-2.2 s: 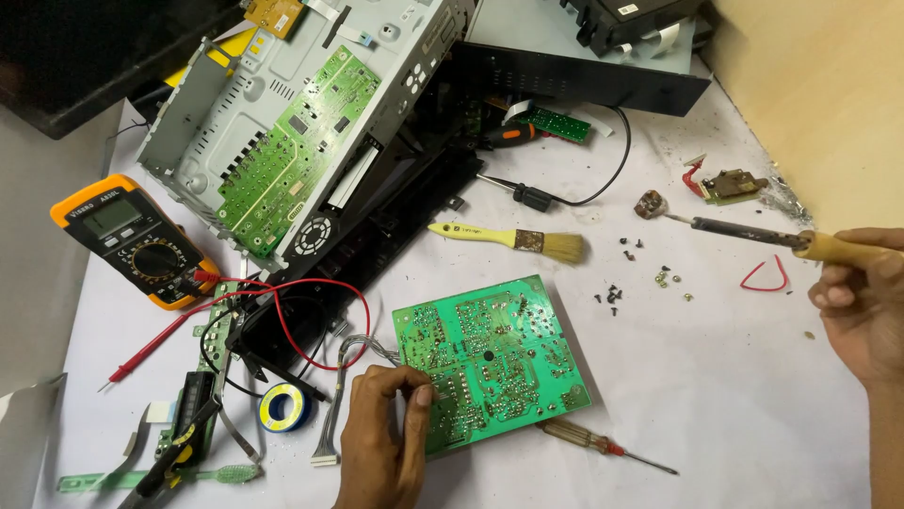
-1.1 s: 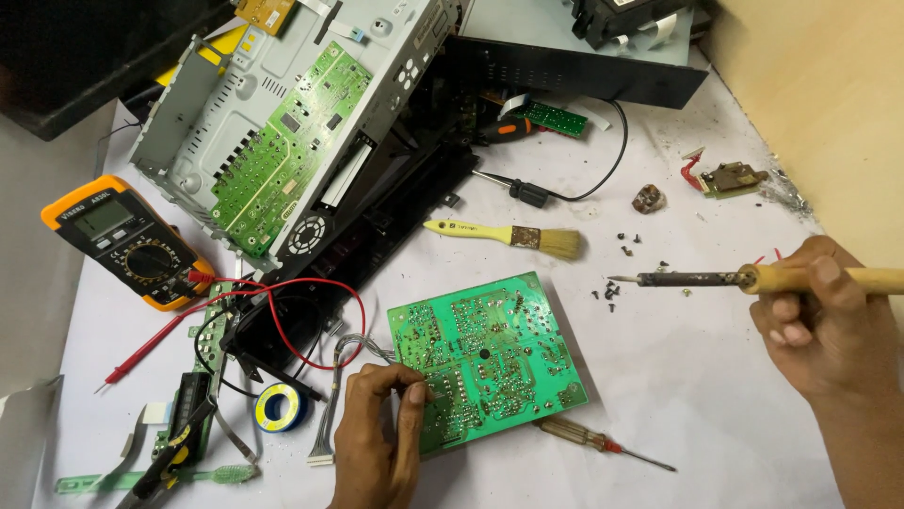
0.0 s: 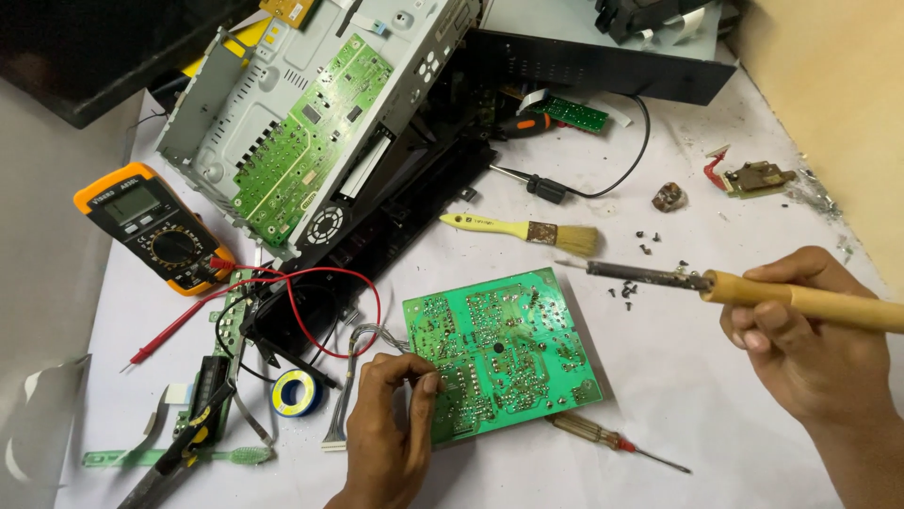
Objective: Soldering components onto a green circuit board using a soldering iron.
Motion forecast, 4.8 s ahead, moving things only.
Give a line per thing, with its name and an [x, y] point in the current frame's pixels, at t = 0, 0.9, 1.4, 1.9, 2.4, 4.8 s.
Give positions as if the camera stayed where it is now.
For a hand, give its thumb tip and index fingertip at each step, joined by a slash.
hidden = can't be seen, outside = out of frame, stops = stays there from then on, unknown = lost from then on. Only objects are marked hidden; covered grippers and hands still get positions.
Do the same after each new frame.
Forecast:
wooden-handled soldering iron: [730, 288] [720, 289] [717, 301] [720, 290] [722, 287] [752, 269]
left hand: [427, 381]/[427, 374] [434, 376]/[433, 371] [429, 371]/[426, 363] [427, 372]/[431, 365] [427, 368]/[434, 368] [351, 356]/[345, 347]
right hand: [764, 308]/[763, 284] [758, 264]/[754, 287] [753, 275]/[757, 292] [759, 264]/[756, 284] [761, 261]/[760, 281] [774, 272]/[770, 287]

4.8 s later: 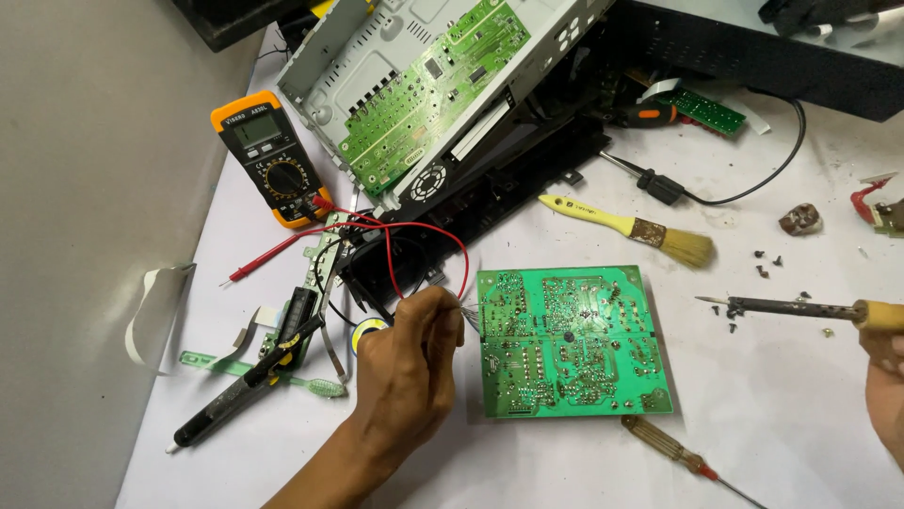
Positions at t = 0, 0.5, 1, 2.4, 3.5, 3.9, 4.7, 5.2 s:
wooden-handled soldering iron: [876, 315] [866, 311] [861, 311] [848, 325] [818, 348] [816, 348] [791, 394] [801, 404]
short piece of solder wire: hidden hidden hidden hidden [534, 336] [534, 337] [567, 373] [577, 383]
left hand: [447, 316]/[445, 306] [442, 377]/[434, 387] [425, 310]/[422, 322] [461, 329]/[464, 325] [498, 341]/[503, 336] [497, 339]/[503, 331] [531, 369]/[528, 359] [539, 381]/[541, 372]
right hand: outside/[894, 339] [887, 348]/[903, 325] [881, 351]/[903, 311] outside/[898, 324] [877, 332]/[865, 340] [871, 331]/[861, 340] [847, 378]/[847, 385] [855, 386]/[851, 392]

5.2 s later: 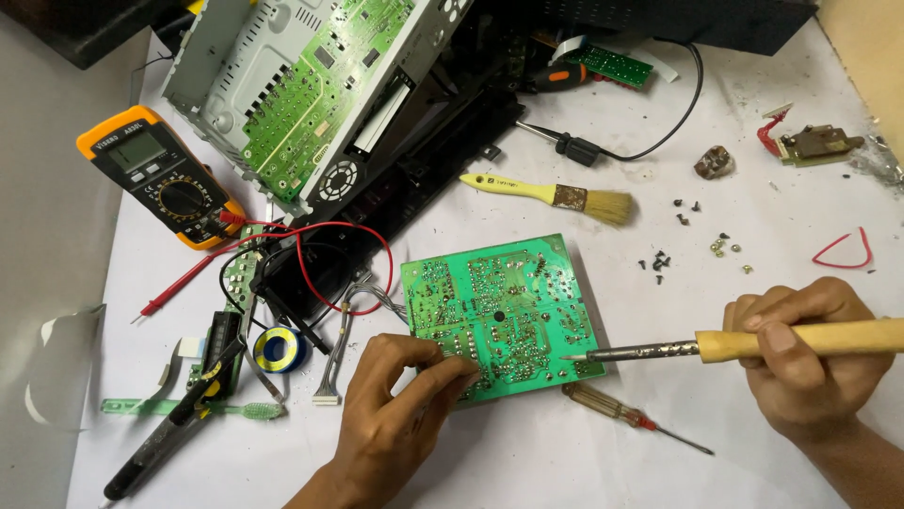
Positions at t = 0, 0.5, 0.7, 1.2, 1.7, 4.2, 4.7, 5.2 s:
wooden-handled soldering iron: [723, 346] [722, 347] [724, 346] [728, 343] [733, 334] [773, 316] [768, 312] [762, 319]
short piece of solder wire: [501, 365] [500, 365] [503, 364] [504, 362] [501, 359] [539, 466] [539, 466] hidden
right hand: [768, 322]/[765, 327] [769, 326]/[768, 327] [770, 323]/[769, 325] [770, 321]/[771, 324] [780, 312]/[780, 316] [825, 297]/[811, 304] [822, 290]/[818, 299] [816, 303]/[809, 307]

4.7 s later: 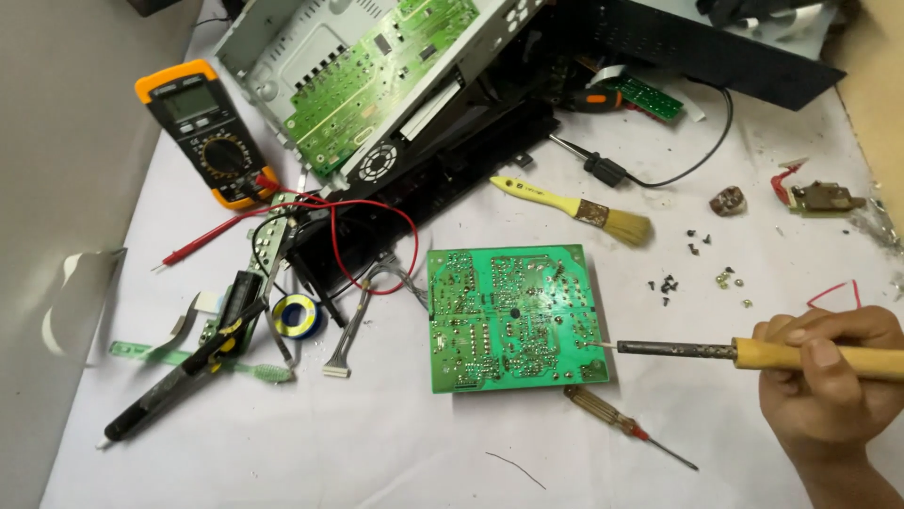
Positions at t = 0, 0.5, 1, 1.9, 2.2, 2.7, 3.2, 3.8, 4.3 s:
wooden-handled soldering iron: [759, 355] [751, 360] [746, 366] [756, 355] [762, 312] [722, 324] [717, 333] [725, 329] [724, 329]
right hand: [811, 341]/[805, 350] [803, 353]/[794, 356] [800, 356]/[792, 361] [814, 350]/[803, 353] [815, 340]/[794, 324] [751, 352]/[746, 326] [749, 374]/[743, 335] [755, 364]/[748, 337] [758, 363]/[746, 338]

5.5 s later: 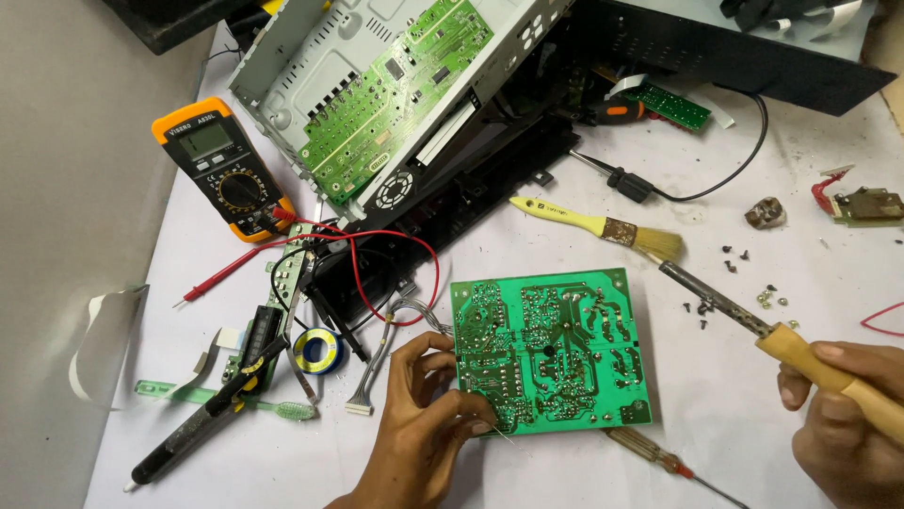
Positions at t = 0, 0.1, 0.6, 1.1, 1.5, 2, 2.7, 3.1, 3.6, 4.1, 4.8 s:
wooden-handled soldering iron: [787, 346] [790, 346] [796, 347] [799, 347] [806, 342] [821, 332] [819, 332] [818, 333] [815, 334] [812, 332] [722, 286]
left hand: [483, 410]/[491, 422] [484, 410]/[493, 426] [482, 420]/[495, 435] [493, 430]/[493, 437] [494, 430]/[483, 403] [484, 423]/[493, 434] [487, 425]/[497, 435] [489, 426]/[497, 435] [492, 428]/[496, 438] [482, 419]/[494, 430] [481, 397]/[488, 397]
right hand: [844, 394]/[828, 352] [844, 392]/[827, 351] [859, 402]/[838, 349] [860, 405]/[838, 358] [876, 410]/[854, 349] [897, 392]/[863, 332] [891, 394]/[856, 332] [888, 391]/[861, 336] [883, 396]/[858, 335] [880, 388]/[855, 333] [782, 276]/[750, 286]

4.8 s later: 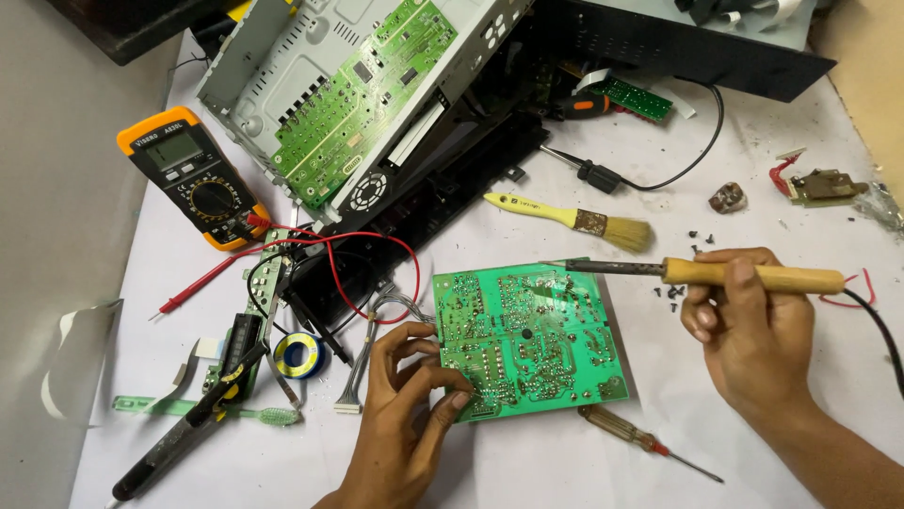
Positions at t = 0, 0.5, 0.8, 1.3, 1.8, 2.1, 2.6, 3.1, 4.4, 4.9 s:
wooden-handled soldering iron: [688, 271] [676, 265] [667, 284] [651, 302] [651, 306] stops
left hand: [461, 392]/[467, 391] [469, 316]/[475, 310] [463, 309]/[465, 302] [451, 306]/[453, 299] stops
right hand: [742, 259]/[714, 270] [726, 248]/[700, 263] [715, 281]/[700, 280] [691, 309]/[694, 297] [689, 309]/[692, 300] [687, 311]/[691, 300] [684, 310]/[688, 301] [683, 312]/[688, 302] stops

